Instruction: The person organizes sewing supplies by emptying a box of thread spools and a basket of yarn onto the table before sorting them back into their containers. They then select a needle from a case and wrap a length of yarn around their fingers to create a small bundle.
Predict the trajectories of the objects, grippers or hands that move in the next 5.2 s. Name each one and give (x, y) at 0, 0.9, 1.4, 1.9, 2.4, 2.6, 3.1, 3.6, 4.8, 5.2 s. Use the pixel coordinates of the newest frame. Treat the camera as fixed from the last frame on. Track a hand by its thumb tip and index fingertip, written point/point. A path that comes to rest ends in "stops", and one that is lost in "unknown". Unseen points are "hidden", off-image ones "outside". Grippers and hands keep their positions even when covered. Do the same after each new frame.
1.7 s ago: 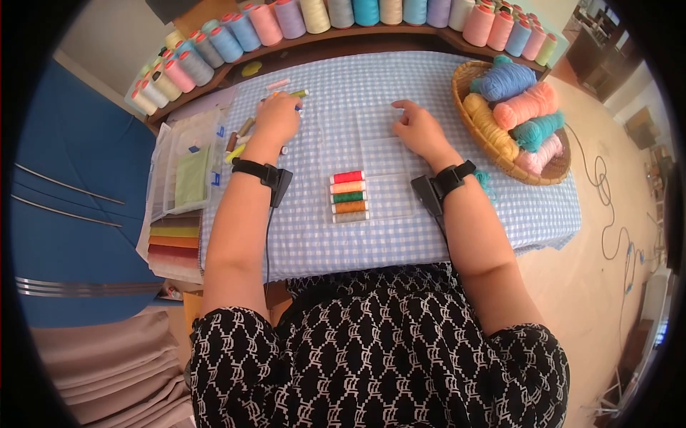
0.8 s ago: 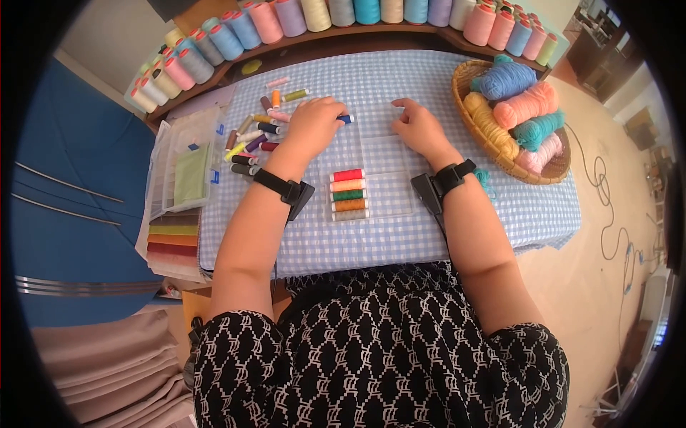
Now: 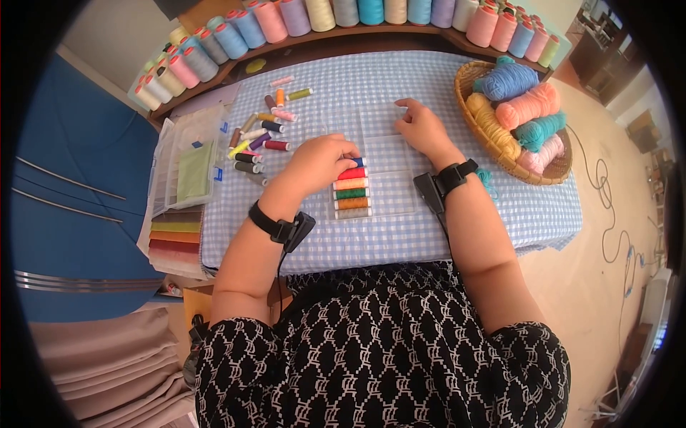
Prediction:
olive green thread spool: (300, 93) (304, 91) (347, 119) (353, 142) (348, 156) stops
pale pink thread spool: (282, 81) (282, 81) (282, 81) (282, 81) (282, 81) (284, 82) (289, 84) (333, 105) (347, 148) (347, 148)
orange thread spool: (281, 97) (281, 97) (281, 97) (281, 97) (281, 97) (281, 97) (281, 97) (281, 97) (281, 97) (301, 102)
left hand: (351, 163)/(353, 158) (301, 98)/(300, 91) (341, 121)/(343, 112) (345, 145)/(348, 138) (343, 146)/(345, 138) (302, 98)/(300, 82) (286, 86)/(285, 83) (338, 107)/(333, 103) (327, 120)/(329, 111) (300, 107)/(300, 98)

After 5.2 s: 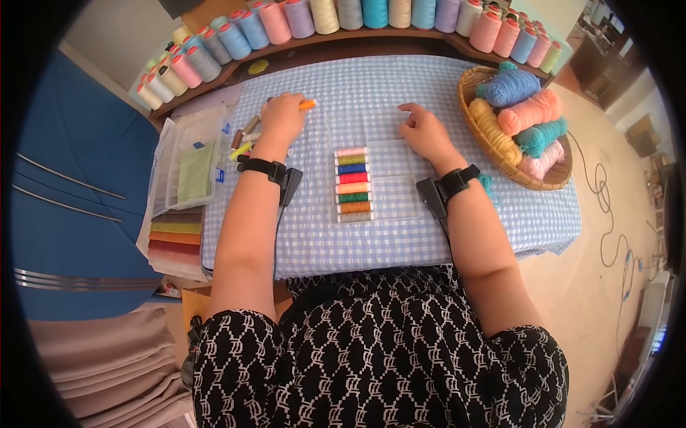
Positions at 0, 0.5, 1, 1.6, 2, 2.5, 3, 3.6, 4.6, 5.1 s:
orange thread spool: (305, 105) (350, 117) (357, 141) (351, 144) stops
dark brown thread spool: (273, 104) (273, 104) (273, 104) (268, 103) (301, 85) (351, 119) (354, 133) stops
dark gray thread spool: (248, 169) (248, 169) (248, 169) (248, 169) (248, 169) (248, 169) (248, 169) hidden (322, 116) (351, 122)
left hand: (303, 110)/(304, 101) (347, 121)/(349, 113) (354, 141)/(355, 139) (289, 107)/(277, 107) (300, 98)/(303, 94) (344, 121)/(349, 113) (346, 133)/(353, 128) (259, 158)/(276, 142) (330, 122)/(326, 109) (354, 123)/(355, 117)

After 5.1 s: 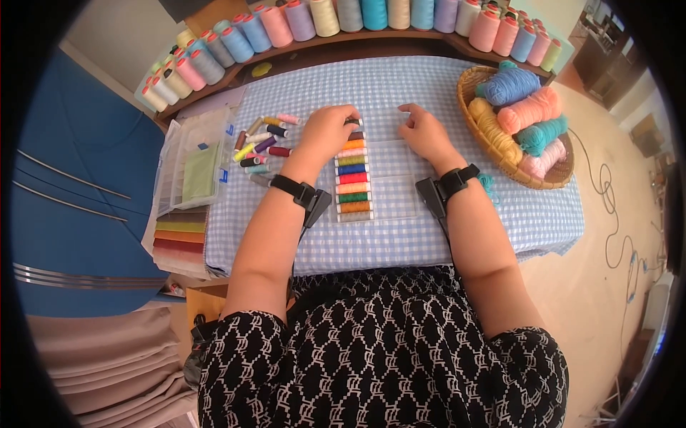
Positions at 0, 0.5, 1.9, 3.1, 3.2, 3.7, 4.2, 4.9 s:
clear plastic compartment box: (373, 163) (373, 163) (373, 163) (371, 138) (367, 140) (358, 144) (362, 124) (357, 117)
royal blue thread spool: (352, 169) (352, 169) (352, 169) (350, 126) (346, 128) (342, 127) (349, 108) (348, 103)
olive green thread spool: (350, 160) (350, 160) (350, 160) (353, 120) (350, 121) (346, 122) (355, 104) (354, 100)
pale pink thread spool: (352, 152) (352, 152) (352, 152) (358, 115) (356, 116) (352, 117) (363, 101) (362, 98)
orange thread spool: (353, 144) (353, 144) (353, 144) (361, 109) (360, 110) (359, 112) (371, 98) (372, 95)
dark brown thread spool: (355, 136) (355, 136) (355, 136) (366, 104) (365, 104) (365, 108) (379, 95) (381, 93)
dark gray thread spool: (352, 123) (351, 129) (351, 129) (373, 98) (372, 100) (373, 102) (388, 92) (389, 91)
maroon thread spool: (280, 152) (280, 152) (354, 121) (377, 93) (377, 94) (378, 98) (395, 89) (397, 89)
pink thread spool: (287, 119) (287, 119) (287, 119) (291, 122) (291, 122) (290, 124) (290, 114) (321, 141)
left hand: (354, 124)/(355, 118) (337, 124)/(343, 118) (349, 122)/(350, 117) (292, 129)/(293, 118) (293, 128)/(293, 119) (301, 126)/(292, 121) (301, 121)/(291, 106) (332, 149)/(328, 139)
right hand: (401, 130)/(402, 111) (401, 129)/(401, 111) (403, 129)/(403, 110) (416, 117)/(424, 103) (415, 116)/(425, 106) (421, 119)/(427, 119) (431, 113)/(435, 118) (424, 116)/(433, 117)

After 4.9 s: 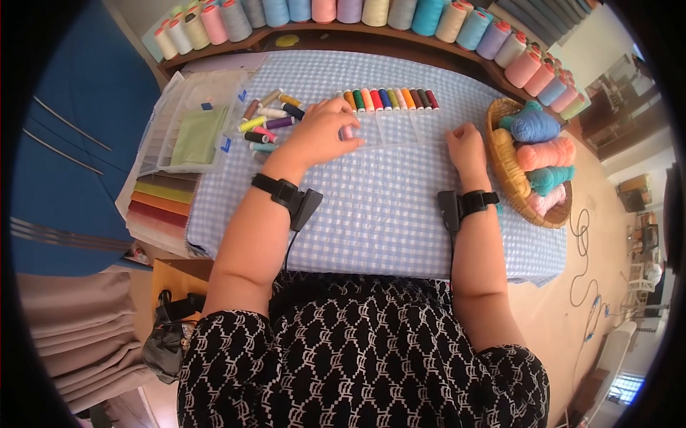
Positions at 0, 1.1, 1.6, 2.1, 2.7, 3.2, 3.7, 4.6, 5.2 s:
pink thread spool: (347, 132) hidden (336, 128) (336, 128) (336, 128) (336, 128) (336, 128) (336, 128) (323, 122)
navy thread spool: (293, 110) (349, 115) (349, 127) (350, 127) (347, 128) (347, 128) (347, 128) (347, 128) (335, 122)
mustard thread spool: (288, 100) (288, 100) (288, 100) (288, 100) (298, 106) (351, 112) (357, 123) (355, 125) (343, 122)
khaki thread spool: (269, 98) (269, 98) (269, 98) (269, 98) (269, 98) (269, 98) (269, 98) (288, 92) (302, 88)
left hand: (357, 143)/(354, 131) (351, 128)/(350, 108) (351, 141)/(354, 123) (352, 132)/(353, 122) (304, 113)/(298, 97) (354, 127)/(357, 107) (359, 138)/(364, 125) (288, 104)/(283, 96) (308, 96)/(303, 75)
right hand: (449, 132)/(456, 135) (443, 135)/(449, 129) (443, 135)/(449, 129) (443, 135)/(448, 130) (442, 135)/(446, 131) (442, 135)/(446, 131) (442, 135)/(447, 131) (441, 137)/(446, 132) (432, 134)/(437, 137)

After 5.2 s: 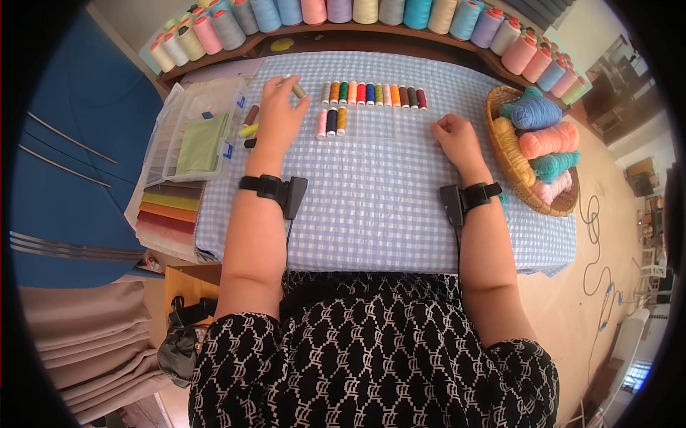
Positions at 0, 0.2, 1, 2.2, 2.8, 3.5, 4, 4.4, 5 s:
royal blue thread spool: (370, 93) (367, 93) (367, 94) (380, 91) (378, 93) (380, 103) (380, 103) (381, 103) (386, 109)
olive green thread spool: (378, 94) (375, 94) (375, 95) (386, 95) (383, 99) (381, 109) (381, 109) (382, 110) (387, 117)
pale pink thread spool: (387, 95) (384, 96) (384, 96) (393, 101) (388, 104) (382, 117) (382, 117) (383, 117) (386, 124)
orange thread spool: (396, 96) (392, 97) (392, 98) (399, 105) (393, 109) (383, 124) (383, 124) (384, 125) (388, 131)
dark brown thread spool: (404, 97) (401, 98) (401, 99) (406, 110) (398, 117) (384, 132) (384, 132) (385, 132) (389, 140)
dark gray thread spool: (413, 97) (411, 99) (409, 100) (413, 116) (405, 123) (385, 140) (385, 140) (386, 141) (389, 150)
maroon thread spool: (421, 98) (419, 101) (419, 101) (422, 122) (411, 131) (387, 150) (386, 151) (387, 151) (392, 160)
pink thread spool: (322, 123) (316, 124) hidden (322, 87) (324, 81) (340, 74) (340, 74) (340, 75) (344, 80)
navy thread spool: (332, 122) (326, 120) hidden (328, 91) (328, 86) (340, 79) (340, 79) (340, 79) (345, 85)
mustard thread spool: (342, 121) (336, 119) hidden (334, 96) (333, 92) (340, 85) (340, 85) (340, 86) (345, 90)
khaki thread spool: (298, 91) (313, 94) (346, 121) (340, 101) (337, 97) (341, 90) stops
white thread spool: (272, 116) (272, 116) (272, 116) hidden (298, 110) (345, 113) (345, 119) (347, 119) (355, 126)
reddish brown thread spool: (252, 114) (252, 114) (252, 114) (252, 114) (252, 114) (252, 114) (252, 114) (284, 109) (351, 103)
left hand: (305, 98)/(298, 78) (324, 103)/(315, 81) (345, 125)/(351, 111) (298, 116)/(278, 104) (290, 115)/(288, 111) (335, 115)/(337, 109) (310, 98)/(309, 91) (275, 113)/(264, 115) (343, 113)/(349, 106)
right hand: (431, 127)/(437, 130) (425, 130)/(432, 126) (423, 131)/(431, 119) (409, 148)/(403, 141) (428, 136)/(426, 124) (405, 150)/(408, 155) (405, 141)/(405, 123) (409, 146)/(403, 132) (413, 154)/(401, 138)

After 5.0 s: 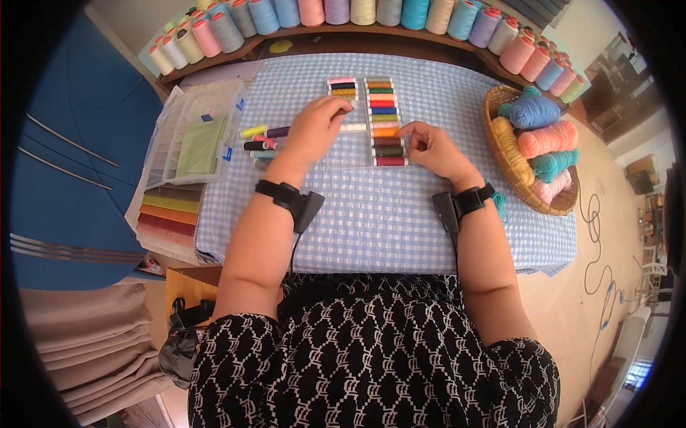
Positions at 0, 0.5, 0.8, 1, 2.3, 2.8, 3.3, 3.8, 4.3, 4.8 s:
reddish brown thread spool: (348, 105) (355, 118) stops
purple thread spool: (278, 132) (278, 132) (278, 132) (278, 132) (357, 112) (351, 112) stops
neon yellow thread spool: (253, 132) (253, 132) (253, 132) (253, 132) (253, 132) (299, 108) (330, 96) (353, 104) (347, 105) (347, 105)
bunch of teal, gray, black and pink spools: (260, 150) (260, 150) (260, 150) (260, 150) (260, 150) (260, 150) (260, 150) (260, 150) (273, 144) (284, 139)
left hand: (341, 115)/(347, 107) (351, 123)/(358, 118) (349, 124)/(352, 118) (325, 119)/(335, 111) (352, 115)/(357, 108) (268, 129)/(264, 117) (327, 102)/(325, 92) (347, 109)/(352, 101) (300, 146)/(289, 109) (284, 158)/(283, 125)

